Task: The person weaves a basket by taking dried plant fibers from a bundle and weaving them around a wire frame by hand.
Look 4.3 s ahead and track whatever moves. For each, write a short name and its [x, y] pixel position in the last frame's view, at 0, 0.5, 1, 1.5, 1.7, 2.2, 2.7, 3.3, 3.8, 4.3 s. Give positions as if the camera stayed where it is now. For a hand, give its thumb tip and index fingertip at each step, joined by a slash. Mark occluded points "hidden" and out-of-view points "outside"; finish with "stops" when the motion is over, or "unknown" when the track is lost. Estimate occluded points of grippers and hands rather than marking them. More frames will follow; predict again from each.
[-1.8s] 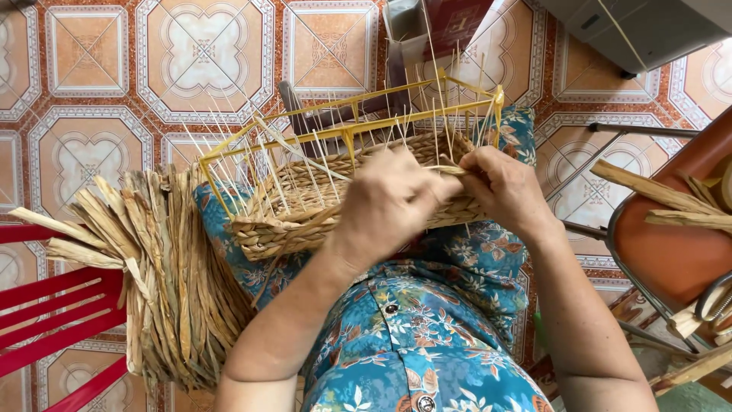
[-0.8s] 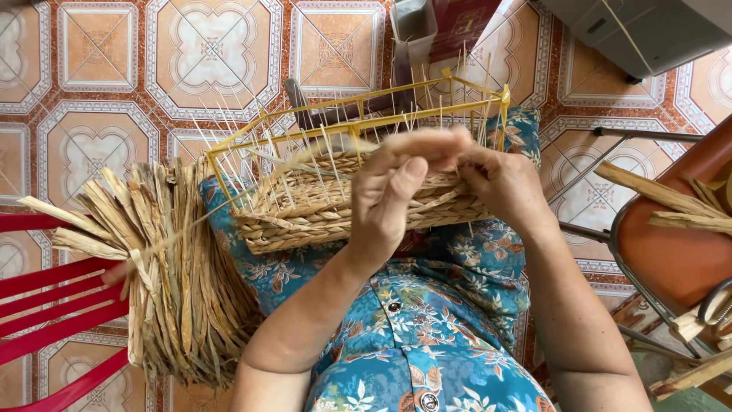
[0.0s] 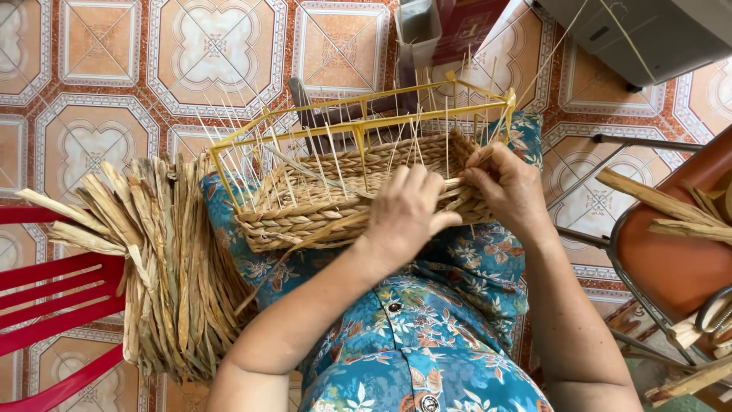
dried plant fiber strand: [309, 174] [392, 197] [391, 212] [424, 213] [348, 180] [342, 177] [442, 203] [417, 192] [361, 156] [288, 175]
left hand: [451, 209]/[433, 189] [409, 233]/[394, 230] [338, 166]/[377, 193] [392, 159]/[427, 151] [436, 169]/[447, 152] [429, 204]/[416, 152] [453, 221]/[432, 204] [409, 194]/[405, 187] [428, 170]/[433, 161] [404, 190]/[382, 154]
right hand: [467, 170]/[475, 164] [460, 203]/[449, 166] [452, 185]/[455, 173] [458, 178]/[458, 166] [461, 178]/[460, 167] [445, 178]/[444, 171] [450, 173]/[454, 168] [445, 176]/[442, 158] [445, 175]/[443, 166] [424, 183]/[420, 169]

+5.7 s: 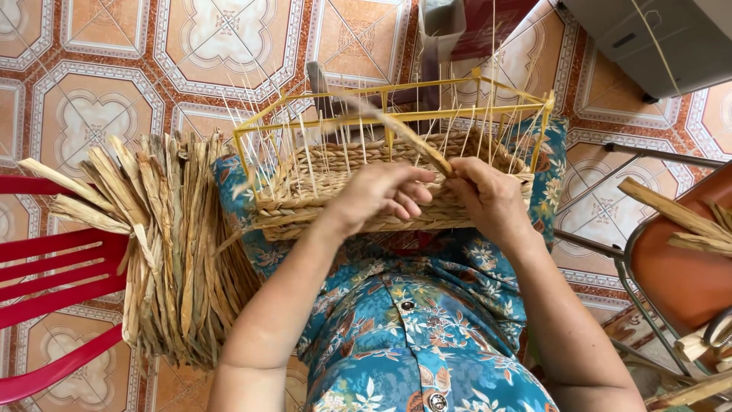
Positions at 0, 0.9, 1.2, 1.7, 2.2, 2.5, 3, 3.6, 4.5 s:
dried plant fiber strand: [389, 124] [343, 138] [407, 199] [412, 190] [358, 128] [340, 131] [304, 150] [287, 177] [365, 250]
left hand: [404, 155]/[429, 174] [417, 194]/[401, 149] [387, 208]/[376, 199] [410, 250]/[418, 190] [420, 204]/[407, 192] [434, 165]/[440, 161] [406, 186]/[393, 156] [397, 216]/[382, 186] [402, 179]/[417, 166]
right hand: [448, 182]/[451, 169] [442, 183]/[442, 168] [443, 180]/[449, 175] [454, 170]/[454, 163] [431, 182]/[433, 172] [443, 179]/[443, 171] [432, 179]/[425, 167] [433, 174]/[441, 158] [425, 181]/[426, 168]

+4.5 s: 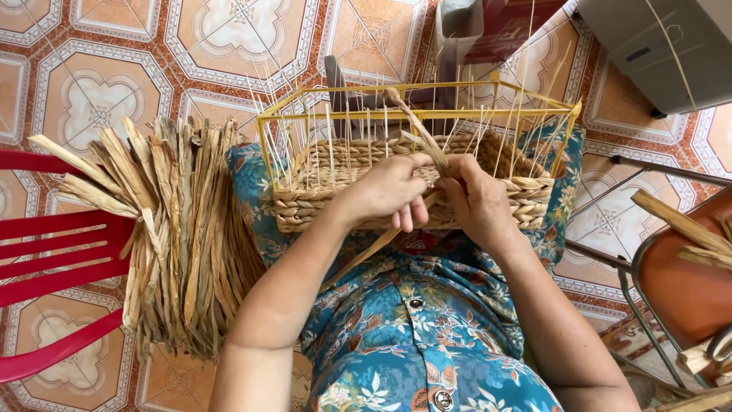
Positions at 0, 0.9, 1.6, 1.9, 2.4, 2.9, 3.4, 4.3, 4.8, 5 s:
dried plant fiber strand: [377, 244] [400, 217] [430, 195] [381, 185] [420, 76] [458, 111] hidden hidden hidden hidden
dried plant fiber strand: hidden hidden hidden hidden hidden hidden hidden [179, 213] [143, 213] [62, 189]
left hand: [420, 176]/[434, 163] [400, 192]/[392, 180] [403, 227]/[415, 173] [373, 187]/[372, 176] [396, 162]/[399, 164] [384, 166]/[376, 165] [194, 165]/[214, 150] [210, 168]/[194, 164] [139, 143]/[134, 157] [39, 106]/[47, 106]
right hand: [444, 179]/[445, 165] [431, 181]/[437, 172] [466, 161]/[465, 160] [412, 193]/[414, 170] [425, 164]/[430, 152] [420, 167]/[421, 155] [500, 168]/[492, 163] [496, 174]/[490, 173] [491, 173]/[485, 172] [488, 169]/[481, 167]

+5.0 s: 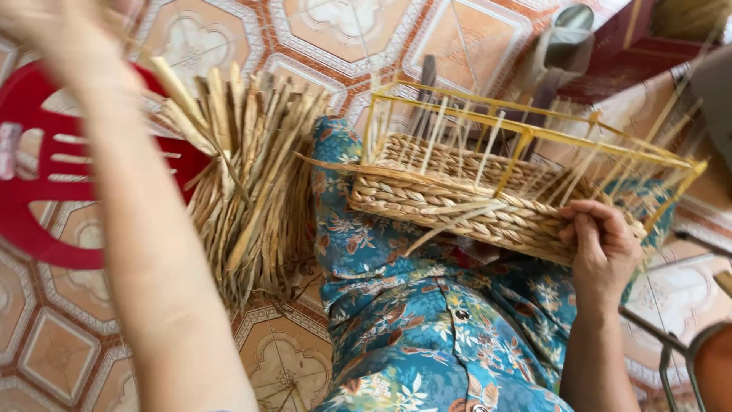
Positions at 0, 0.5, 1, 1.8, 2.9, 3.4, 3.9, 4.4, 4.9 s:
woven basket with yellow wire frame: [511, 177] [535, 179] [517, 184] [518, 182] [529, 177] [523, 180] [527, 181] [525, 182] [521, 181]
dried plant fiber strand: [183, 103] [357, 158] [370, 175] [377, 184] [391, 174] [378, 192] [343, 163] [516, 78] [432, 196]
left hand: [191, 22]/[199, 24] [501, 193]/[513, 180] [499, 192]/[494, 188] [468, 199]/[475, 190] [495, 200]/[502, 178] [470, 228]/[478, 175] [455, 185]/[460, 170] [485, 172]/[479, 176] [429, 192]/[417, 176]
right hand: [583, 210]/[576, 206] [526, 196]/[534, 187] [517, 197]/[527, 188] [530, 195]/[533, 175] [496, 192]/[497, 179] [495, 190]/[503, 173] [471, 192]/[474, 179] [491, 183]/[493, 174] [474, 187]/[476, 180]

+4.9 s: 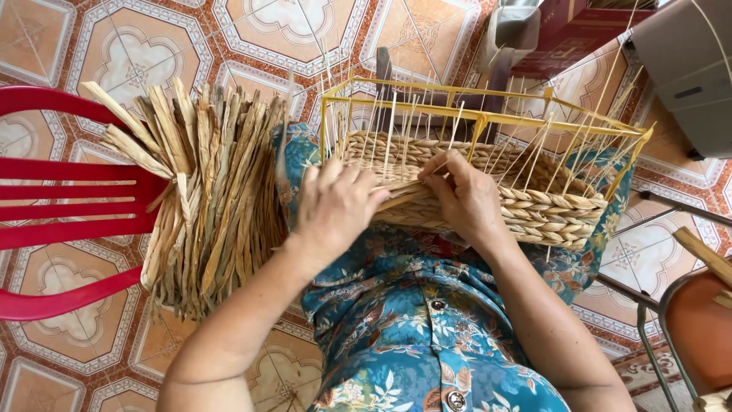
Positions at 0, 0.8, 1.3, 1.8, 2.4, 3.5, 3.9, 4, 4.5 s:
dried plant fiber strand: [389, 192] [269, 185] [380, 108] [307, 182] [299, 184] [293, 162] [295, 178] [297, 176] [340, 139]
left hand: [385, 188]/[371, 173] [396, 188]/[390, 166] [413, 162]/[413, 164] [398, 188]/[386, 165] [358, 194]/[377, 173] [381, 181]/[371, 150] [376, 200]/[363, 173] [368, 196]/[362, 171] [371, 194]/[359, 180]
right hand: [428, 177]/[429, 169] [409, 185]/[409, 170] [426, 173]/[426, 163] [409, 179]/[410, 167] [425, 161]/[425, 150] [389, 174]/[385, 166] [401, 159]/[404, 150] [403, 158]/[403, 150] [379, 172]/[380, 163]

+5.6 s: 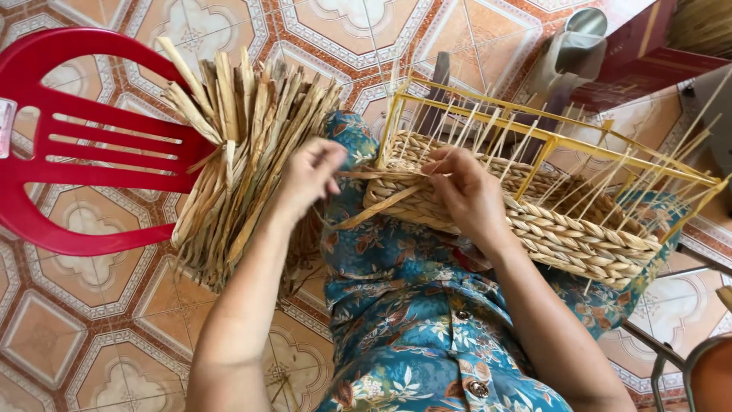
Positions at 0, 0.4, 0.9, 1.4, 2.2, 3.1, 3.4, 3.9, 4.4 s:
dried plant fiber strand: hidden [267, 156] [232, 88] [324, 158] [312, 174] [309, 167] [305, 163] [296, 185] [279, 237]
left hand: [341, 157]/[340, 156] [292, 142]/[286, 142] [241, 76]/[247, 79] [424, 193]/[438, 171] [422, 186]/[419, 176] [389, 188]/[411, 163] [369, 183]/[369, 172] [412, 156]/[419, 161] [402, 183]/[413, 166]
right hand: [436, 174]/[432, 163] [471, 197]/[462, 186] [471, 194]/[462, 185] [453, 194]/[460, 181] [443, 195]/[449, 194] [440, 158]/[445, 157] [413, 180]/[415, 166] [425, 172]/[429, 163] [419, 167]/[415, 160]

